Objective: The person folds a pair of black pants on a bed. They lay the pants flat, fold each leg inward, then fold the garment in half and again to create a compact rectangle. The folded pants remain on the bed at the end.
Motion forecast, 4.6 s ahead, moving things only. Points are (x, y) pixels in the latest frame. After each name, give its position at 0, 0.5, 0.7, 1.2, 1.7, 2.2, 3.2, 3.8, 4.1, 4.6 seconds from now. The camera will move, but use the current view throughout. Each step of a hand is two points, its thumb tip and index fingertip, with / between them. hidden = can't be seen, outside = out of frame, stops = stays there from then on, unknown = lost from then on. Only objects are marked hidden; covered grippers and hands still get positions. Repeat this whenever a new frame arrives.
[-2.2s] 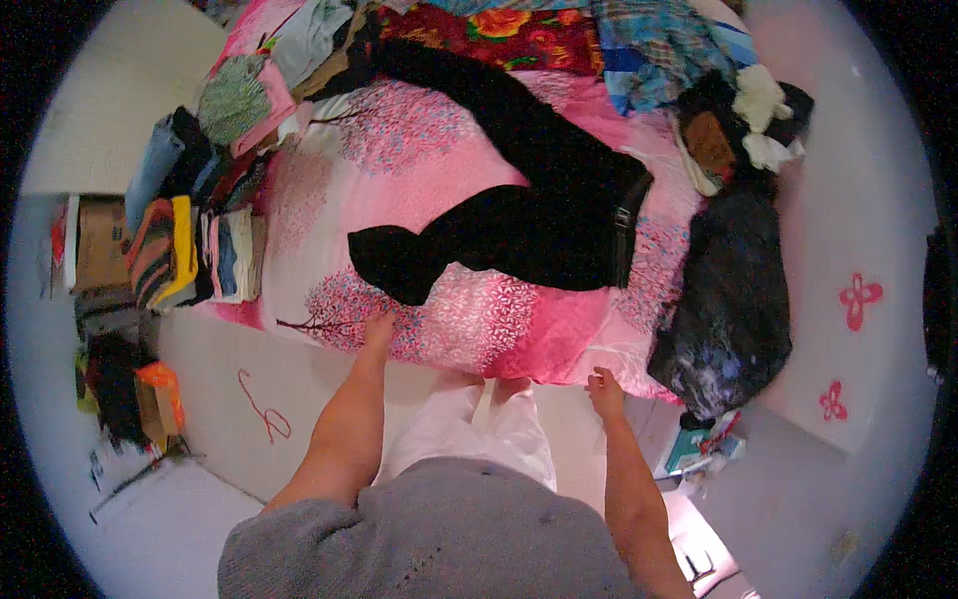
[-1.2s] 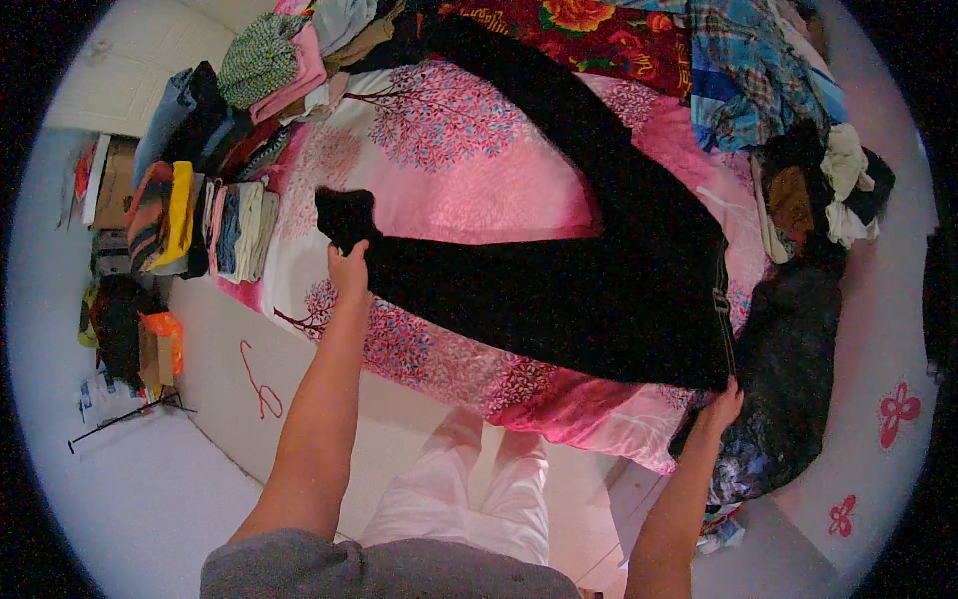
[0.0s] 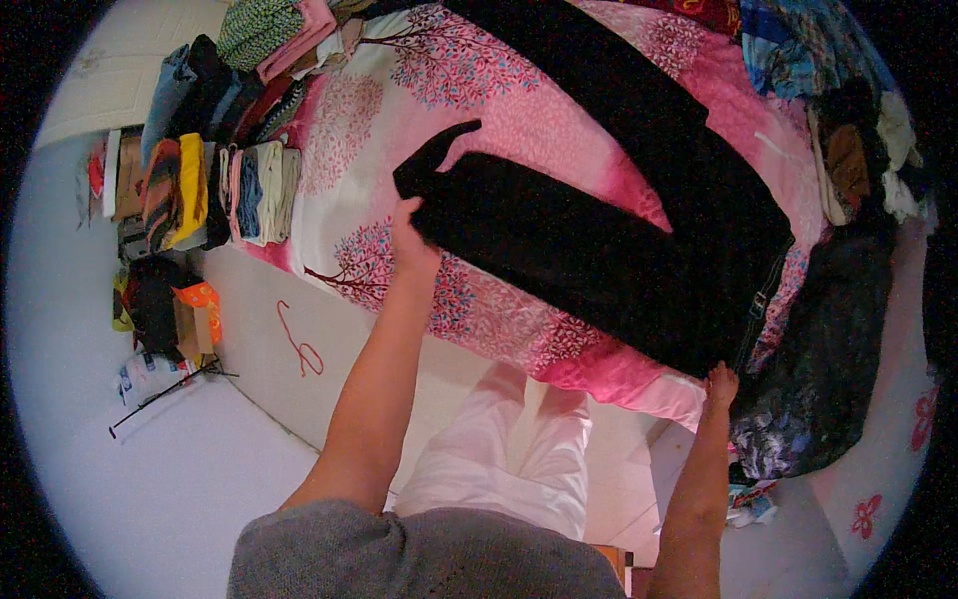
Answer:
black pants: (689, 258) (680, 252) (687, 251) (680, 250) (672, 245) (650, 231) (664, 225) (657, 211) (676, 221) (680, 213)
left hand: (409, 193)/(427, 179) (414, 206)/(398, 216) (407, 184)/(415, 187) (323, 193)/(335, 180) (381, 197)/(346, 195) (362, 213)/(354, 218) (362, 138)/(336, 130) (348, 112)/(338, 106) (473, 179)/(485, 146) (469, 180)/(485, 149)
right hand: (721, 360)/(720, 365) (720, 354)/(733, 364) (726, 351)/(749, 363) (716, 352)/(744, 352) (714, 295)/(728, 276) (668, 225)/(672, 210) (585, 312)/(593, 279) (573, 312)/(569, 294) (615, 239)/(613, 207) (631, 250)/(625, 216)

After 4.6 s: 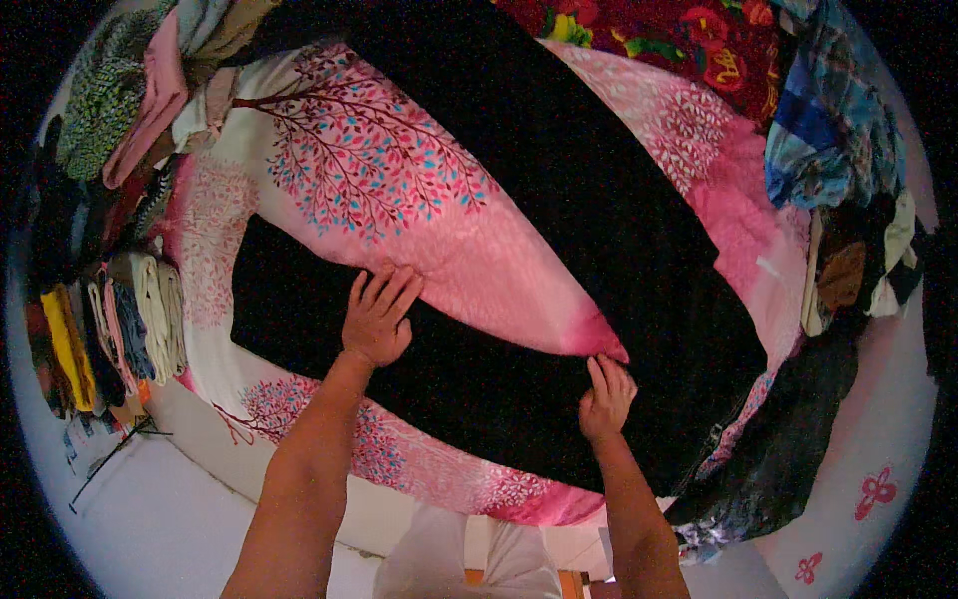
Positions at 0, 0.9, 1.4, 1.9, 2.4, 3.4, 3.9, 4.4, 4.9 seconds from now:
black pants: (659, 374) (644, 380) (644, 378) (640, 382) (641, 389) (643, 444) (640, 435) (642, 426) (655, 426)
left hand: (400, 317)/(420, 280) (385, 308)/(406, 272) (390, 298)/(410, 265) (341, 330)/(314, 307) (305, 356)/(310, 349) (454, 156)/(453, 164) (357, 187)/(337, 182) (323, 146)/(331, 142) (250, 124)/(231, 116)
right hand: (593, 391)/(591, 358) (746, 374)/(777, 380) (709, 439)/(710, 441) (670, 459)/(690, 453) (692, 488)/(710, 479) (716, 374)/(740, 355) (725, 360)/(736, 345) (711, 339)/(719, 325) (733, 305)/(745, 286)

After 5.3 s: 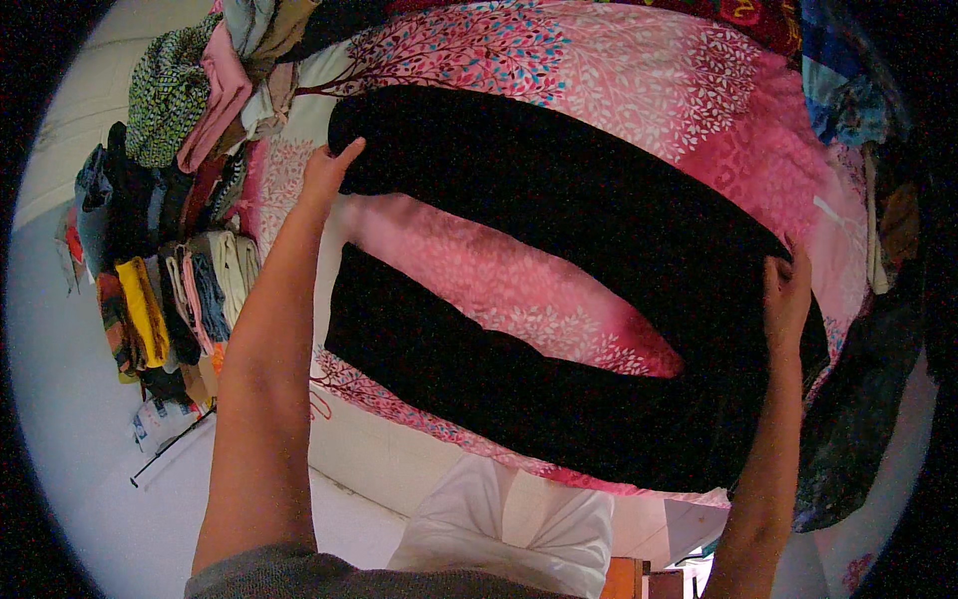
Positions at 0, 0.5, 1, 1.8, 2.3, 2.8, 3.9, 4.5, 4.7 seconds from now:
black pants: (707, 371) (664, 280) (682, 350) (688, 362) (689, 357) (666, 361) (661, 356) (675, 342) (670, 340)
left hand: (351, 144)/(336, 145) (293, 124)/(290, 126) (310, 240)/(298, 242) (291, 267)/(275, 263) (317, 332)/(332, 331) (321, 341)/(332, 321) (552, 229)/(558, 185) (528, 190)/(558, 150) (526, 197)/(556, 154)
right hand: (759, 259)/(777, 232) (674, 335)/(668, 297) (629, 401)/(627, 372) (568, 409)/(574, 377) (715, 470)/(708, 464) (720, 467)/(716, 458) (689, 333)/(713, 297) (777, 325)/(794, 300) (775, 325)/(793, 300)

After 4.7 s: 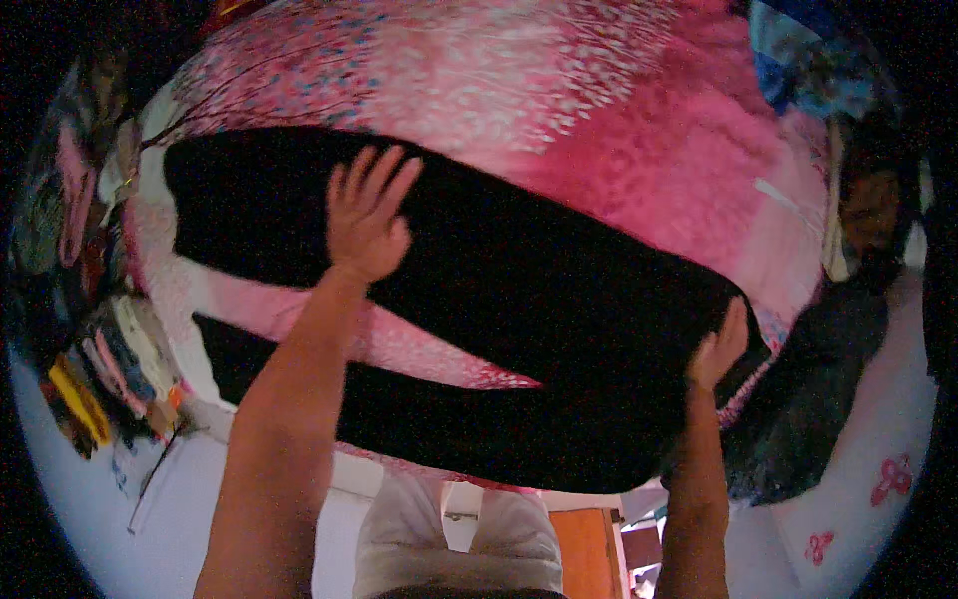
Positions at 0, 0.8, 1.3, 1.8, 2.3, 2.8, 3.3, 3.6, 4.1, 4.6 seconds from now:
black pants: (569, 367) (510, 317) (515, 304) (504, 307) (510, 310) (581, 361) (568, 369) (579, 357) (570, 366) (565, 338)
left hand: (391, 212)/(415, 162) (416, 212)/(431, 161) (323, 187)/(326, 136) (217, 140)/(199, 110) (394, 211)/(401, 160) (373, 202)/(396, 155) (373, 197)/(394, 152) (374, 191)/(397, 152) (278, 259)/(261, 225) (258, 393)/(267, 396)
right hand: (711, 330)/(736, 298) (544, 268)/(557, 225) (547, 264)/(565, 218) (545, 263)/(565, 219) (542, 264)/(556, 218) (528, 267)/(545, 224) (690, 339)/(707, 308) (699, 333)/(716, 303) (637, 435)/(652, 416) (622, 460)/(618, 449)

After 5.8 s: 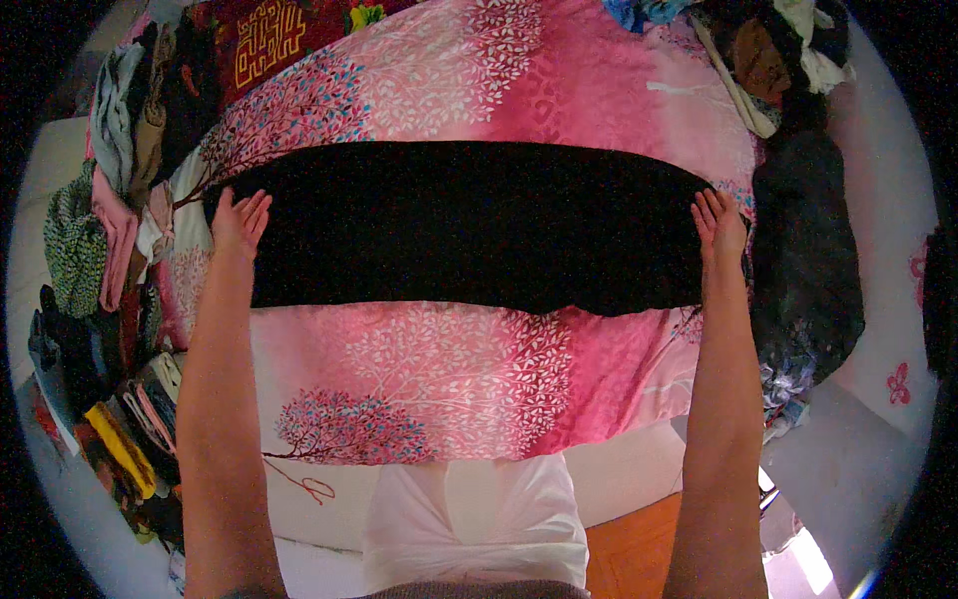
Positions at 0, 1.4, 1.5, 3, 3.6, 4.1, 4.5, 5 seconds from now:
black pants: (494, 228) (493, 252) (482, 250) (403, 200) (396, 205) (410, 223) (403, 224) (407, 240)
left hand: (225, 189)/(238, 193) (405, 207)/(429, 165) (415, 202)/(437, 159) (223, 228)/(221, 223) (221, 245)/(218, 248) (224, 245)/(220, 251) (217, 200)/(203, 205) (223, 199)/(208, 204)
right hand: (725, 193)/(713, 188) (693, 225)/(703, 199) (698, 222)/(710, 198) (530, 203)/(537, 170) (512, 207)/(521, 176) (474, 173)/(478, 155) (447, 155)/(450, 143) (440, 159)/(434, 147)

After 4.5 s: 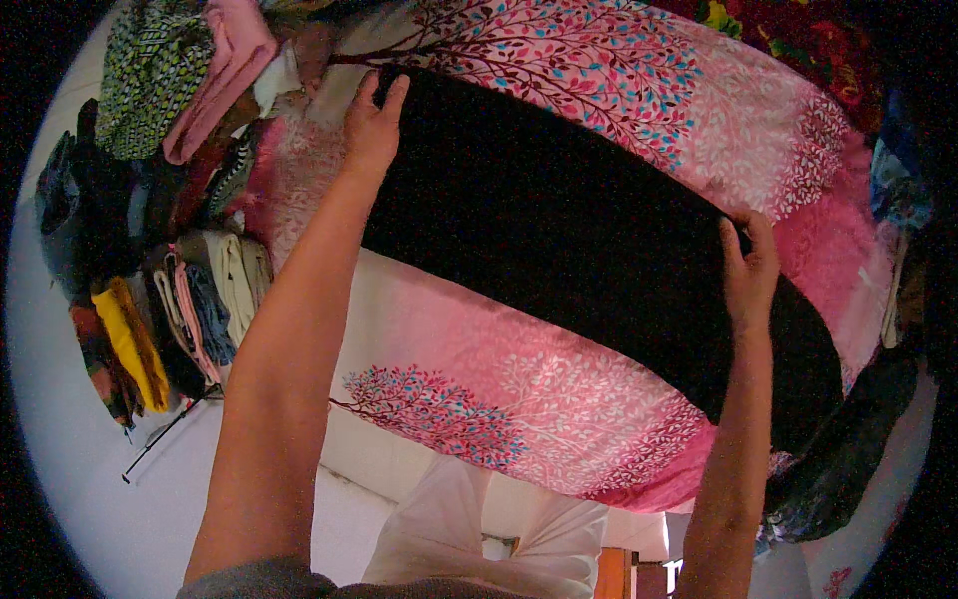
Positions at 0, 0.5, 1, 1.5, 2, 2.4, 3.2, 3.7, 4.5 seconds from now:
black pants: (614, 240) (607, 255) (666, 296) (681, 307) (694, 309) (629, 268) (624, 265) (627, 264) (595, 238)
left hand: (412, 80)/(377, 73) (415, 83)/(387, 76) (611, 220)/(638, 183) (592, 216)/(627, 180) stops
right hand: (722, 227)/(729, 216) (705, 218)/(708, 203) (735, 248)/(751, 227) (795, 447)/(790, 436) (811, 455)/(823, 455) (687, 388)/(725, 341) (704, 306)/(725, 271) stops

